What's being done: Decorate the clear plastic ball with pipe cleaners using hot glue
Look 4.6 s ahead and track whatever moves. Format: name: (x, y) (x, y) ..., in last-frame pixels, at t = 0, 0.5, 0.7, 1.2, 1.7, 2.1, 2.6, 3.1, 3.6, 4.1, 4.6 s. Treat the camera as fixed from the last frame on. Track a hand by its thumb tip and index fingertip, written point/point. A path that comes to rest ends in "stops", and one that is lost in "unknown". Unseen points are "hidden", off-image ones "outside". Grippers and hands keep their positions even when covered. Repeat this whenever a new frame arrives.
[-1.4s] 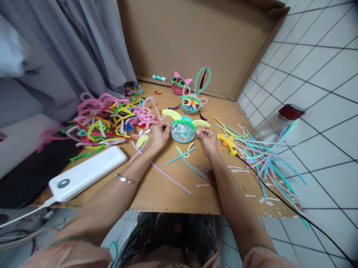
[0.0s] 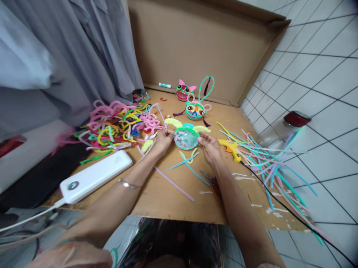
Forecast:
left hand: (174, 135)/(174, 135) (174, 138)/(172, 136) (175, 138)/(172, 137) (171, 139)/(173, 140) (170, 137)/(171, 138) (160, 130)/(158, 126) (182, 134)/(179, 130) (201, 141)/(191, 114) (200, 146)/(190, 122) (197, 144)/(189, 125) (192, 136)/(188, 128)

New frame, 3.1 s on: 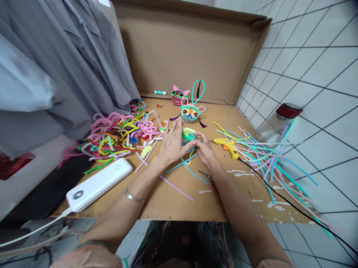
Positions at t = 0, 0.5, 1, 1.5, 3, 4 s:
yellow hot glue gun: (228, 145) (228, 145) (228, 145) (228, 145) (219, 142) (219, 134)
left hand: (196, 141)/(183, 117) (195, 147)/(184, 125) (193, 145)/(183, 128) (187, 138)/(183, 131) (188, 139)/(184, 133) (184, 138)/(182, 130)
right hand: (191, 141)/(196, 135) (191, 142)/(195, 135) (191, 142)/(195, 135) (190, 142)/(194, 135) (225, 131)/(223, 131) (217, 140)/(226, 136)

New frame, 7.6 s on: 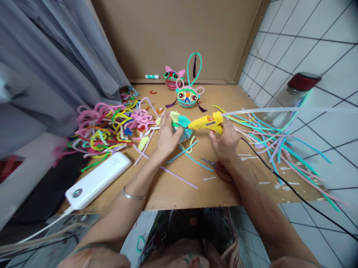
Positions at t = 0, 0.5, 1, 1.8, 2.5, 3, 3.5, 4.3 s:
yellow hot glue gun: (209, 121) (209, 122) (215, 118) (224, 128) stops
right hand: (214, 129)/(214, 124) (214, 129)/(214, 125) (215, 127)/(221, 122) (198, 125)/(200, 117) (187, 126)/(188, 122) (186, 125)/(188, 127) (187, 127)/(189, 128) (187, 129)/(189, 130)

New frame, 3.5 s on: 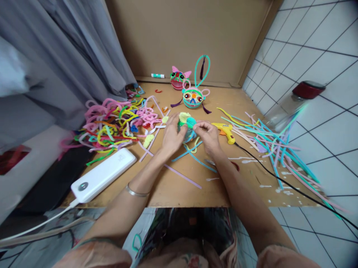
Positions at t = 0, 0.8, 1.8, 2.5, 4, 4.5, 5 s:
right hand: (193, 127)/(195, 129) (193, 130)/(195, 130) (194, 134)/(196, 116) (195, 137)/(200, 122) (195, 138)/(199, 123) (194, 139)/(200, 124) (194, 139)/(201, 125)

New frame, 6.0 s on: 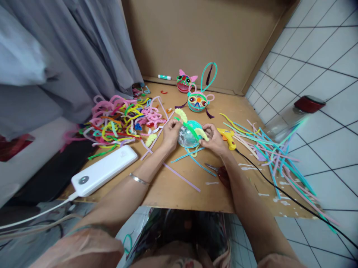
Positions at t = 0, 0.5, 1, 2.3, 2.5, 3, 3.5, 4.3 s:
left hand: (183, 121)/(177, 128) (181, 122)/(178, 128) (182, 121)/(177, 129) (180, 125)/(181, 125) (180, 125)/(182, 125) (190, 125)/(184, 125) (190, 125)/(180, 126) (188, 125)/(184, 127)

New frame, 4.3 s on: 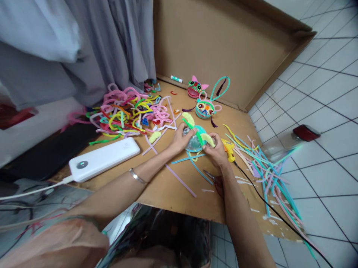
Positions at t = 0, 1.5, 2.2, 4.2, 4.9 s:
right hand: (201, 147)/(209, 138) (202, 143)/(209, 138) (202, 143)/(211, 138) (201, 142)/(201, 142) (202, 143)/(201, 141)

